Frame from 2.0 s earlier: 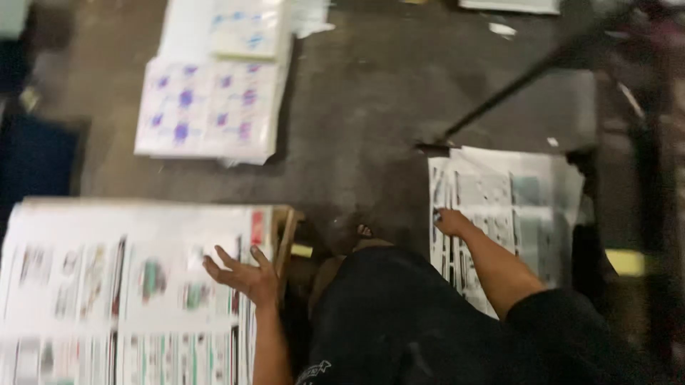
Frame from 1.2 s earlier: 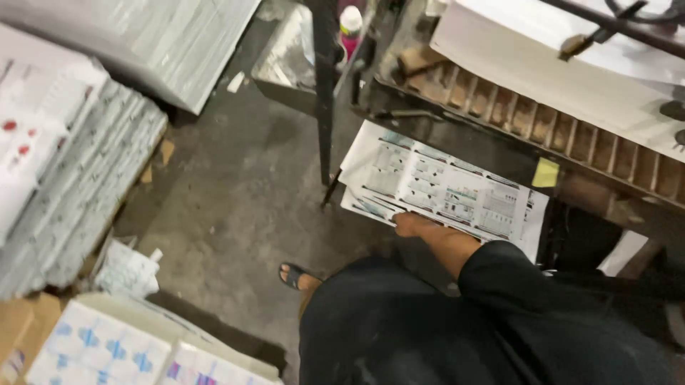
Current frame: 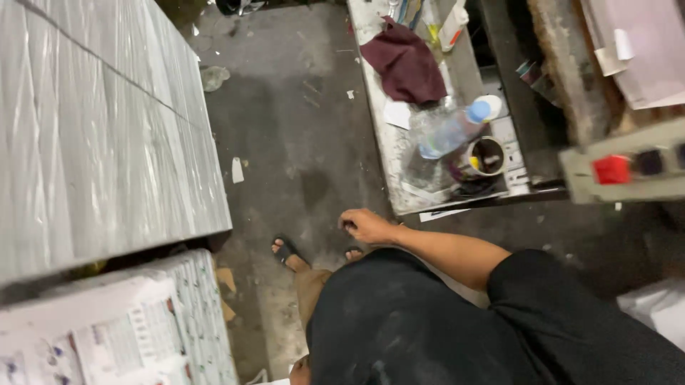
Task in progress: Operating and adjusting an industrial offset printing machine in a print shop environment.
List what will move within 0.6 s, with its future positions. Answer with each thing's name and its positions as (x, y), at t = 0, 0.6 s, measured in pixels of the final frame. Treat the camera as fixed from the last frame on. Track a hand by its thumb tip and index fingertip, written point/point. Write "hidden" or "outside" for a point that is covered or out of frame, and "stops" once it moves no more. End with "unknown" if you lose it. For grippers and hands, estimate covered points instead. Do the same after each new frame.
left hand: (313, 353)/(310, 348) (200, 192)/(204, 194)
right hand: (347, 227)/(343, 227) (296, 134)/(303, 142)

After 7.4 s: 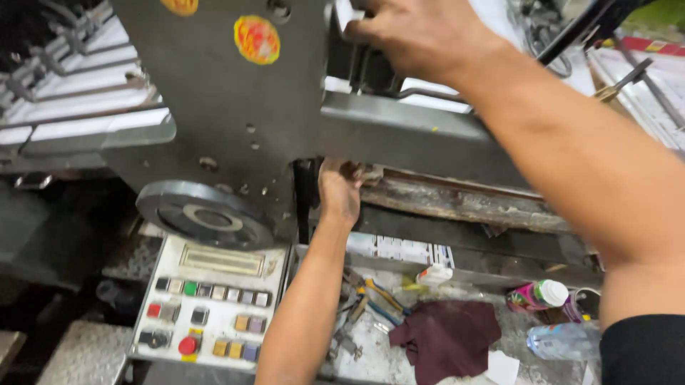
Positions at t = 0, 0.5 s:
right hand: (386, 38)/(360, 30) (374, 48)/(347, 44)

